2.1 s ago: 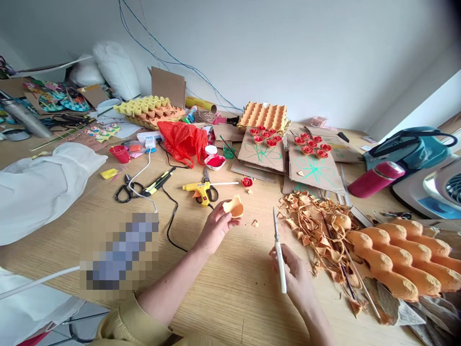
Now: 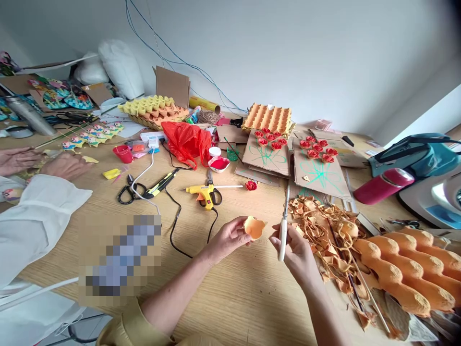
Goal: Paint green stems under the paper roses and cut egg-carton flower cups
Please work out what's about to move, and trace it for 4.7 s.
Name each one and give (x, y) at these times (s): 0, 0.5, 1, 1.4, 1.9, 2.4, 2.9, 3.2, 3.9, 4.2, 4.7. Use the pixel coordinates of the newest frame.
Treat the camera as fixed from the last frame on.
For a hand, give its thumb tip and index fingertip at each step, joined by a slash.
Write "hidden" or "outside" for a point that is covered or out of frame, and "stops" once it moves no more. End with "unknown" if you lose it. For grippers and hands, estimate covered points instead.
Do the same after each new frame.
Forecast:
white-handled scissors: (285, 223) (282, 231) (286, 231) (283, 232) (263, 251) stops
orange egg-carton cup: (254, 228) (259, 241) (259, 240) (254, 232) (241, 219) (247, 227) (247, 227) (248, 225) (251, 230) stops
left hand: (255, 236)/(256, 223) (266, 257)/(264, 231) (263, 255)/(265, 228) (258, 244)/(257, 220) (248, 228)/(241, 210) (252, 237)/(246, 220) (253, 238)/(245, 221) (253, 237)/(245, 219) (255, 241)/(250, 223) stops
right hand: (271, 237)/(272, 233) (268, 239)/(273, 231) (267, 240)/(272, 233) (268, 243)/(271, 237) (258, 260)/(264, 262) (258, 260)/(262, 258) (260, 257)/(267, 265) (260, 257)/(270, 267) (261, 255)/(270, 266) (262, 255)/(271, 267) (261, 255)/(266, 264)

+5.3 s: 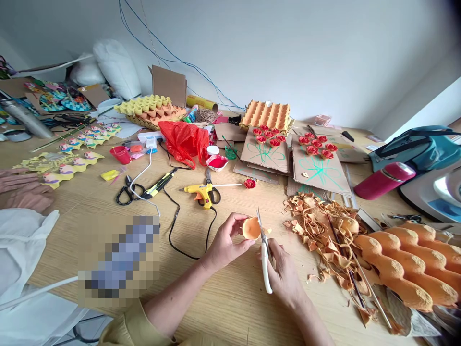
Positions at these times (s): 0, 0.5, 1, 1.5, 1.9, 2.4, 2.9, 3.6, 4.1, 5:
white-handled scissors: (264, 250) (264, 250) (268, 253) (272, 253) (280, 249) (275, 246) (273, 248) (265, 249) stops
right hand: (260, 253)/(266, 262) (260, 253)/(263, 262) (263, 252)/(258, 262) (275, 252)/(259, 264) (287, 246)/(268, 260) (285, 245)/(257, 250) (286, 247)/(259, 252) (261, 258)/(265, 257) (262, 258)/(268, 261) (260, 256)/(268, 262)

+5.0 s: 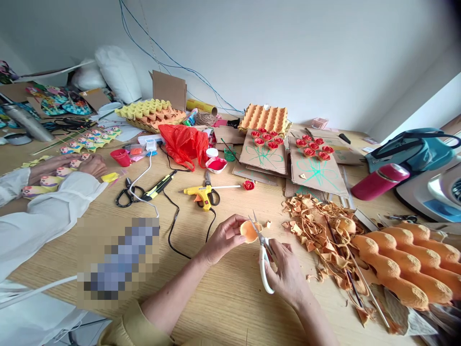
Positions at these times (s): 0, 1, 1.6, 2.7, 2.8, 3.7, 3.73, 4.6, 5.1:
white-handled scissors: (263, 249) (264, 250) (264, 250) (271, 249) (270, 249) (256, 243) (258, 244) (282, 247) (274, 243)
orange egg-carton cup: (249, 231) (247, 227) (250, 231) (240, 224) (239, 224) (222, 210) (223, 210) (234, 216) (236, 221)
left hand: (247, 239)/(248, 225) (246, 237)/(249, 219) (252, 245)/(251, 224) (251, 238)/(245, 215) (251, 237)/(243, 215) (231, 215)/(224, 201) (232, 216)/(225, 201) (234, 225)/(235, 206) (241, 229)/(240, 210)
right hand: (259, 256)/(267, 262) (260, 254)/(270, 265) (261, 254)/(268, 264) (267, 250)/(262, 260) (266, 251)/(262, 261) (257, 246)/(263, 252) (260, 247)/(266, 253) (279, 254)/(289, 263) (271, 247)/(272, 251)

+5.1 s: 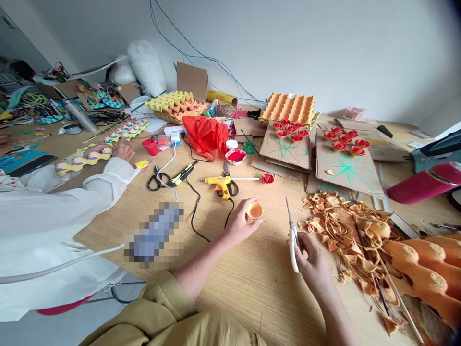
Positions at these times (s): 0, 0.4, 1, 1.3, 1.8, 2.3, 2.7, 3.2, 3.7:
white-handled scissors: (293, 236) (293, 237) (294, 236) (294, 235) (296, 238) (284, 241) (282, 240) (282, 243) (285, 244)
orange egg-carton cup: (254, 211) (257, 215) (260, 221) (259, 220) (255, 216) (255, 212) (261, 219) (266, 226) (266, 224)
left hand: (258, 220)/(258, 201) (263, 223)/(261, 206) (262, 229)/(266, 214) (265, 231)/(265, 211) (259, 223)/(260, 206) (260, 221)/(260, 203) (267, 230)/(266, 212) (270, 238)/(270, 218) (269, 236)/(268, 213)
right hand: (290, 240)/(290, 245) (290, 245)/(290, 243) (290, 244)/(290, 239) (290, 245)/(290, 241) (293, 247)/(293, 244) (281, 250)/(285, 247) (279, 250)/(284, 244) (279, 252)/(283, 245) (282, 254)/(290, 258)

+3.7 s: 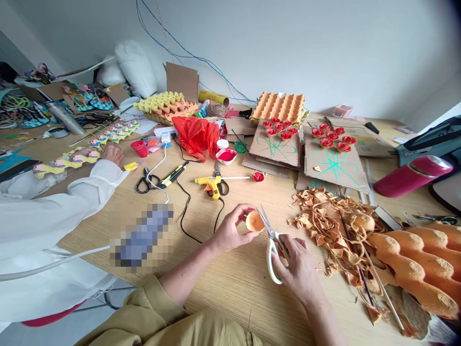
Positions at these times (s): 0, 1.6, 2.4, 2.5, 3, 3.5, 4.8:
white-handled scissors: (273, 241) hidden (284, 248) (280, 250) (299, 241) (322, 247) (312, 260)
orange egg-carton cup: (254, 222) (246, 212) (244, 209) (243, 210) (243, 210) (243, 210) (241, 206)
left hand: (257, 235)/(255, 212) (249, 220)/(249, 205) (254, 220)/(258, 212) (259, 224)/(264, 219) (268, 248)/(266, 253) (273, 250)/(274, 254) (243, 211)/(247, 200)

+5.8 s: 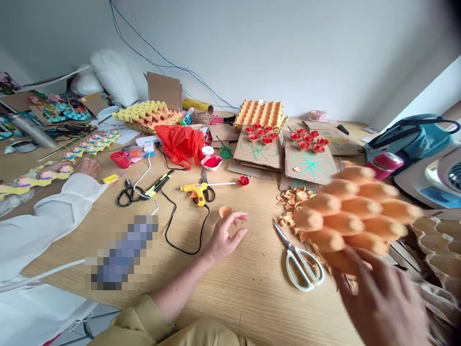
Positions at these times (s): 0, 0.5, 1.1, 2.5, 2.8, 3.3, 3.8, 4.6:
orange egg-carton section: (292, 232) (263, 226) (277, 232) (280, 242) (280, 245) (285, 243) (282, 246) (287, 242)
left hand: (245, 227)/(247, 215) (242, 232)/(246, 216) (241, 229)/(249, 214) (250, 226)/(246, 216) (250, 226)/(246, 215) (254, 228)/(251, 218) stops

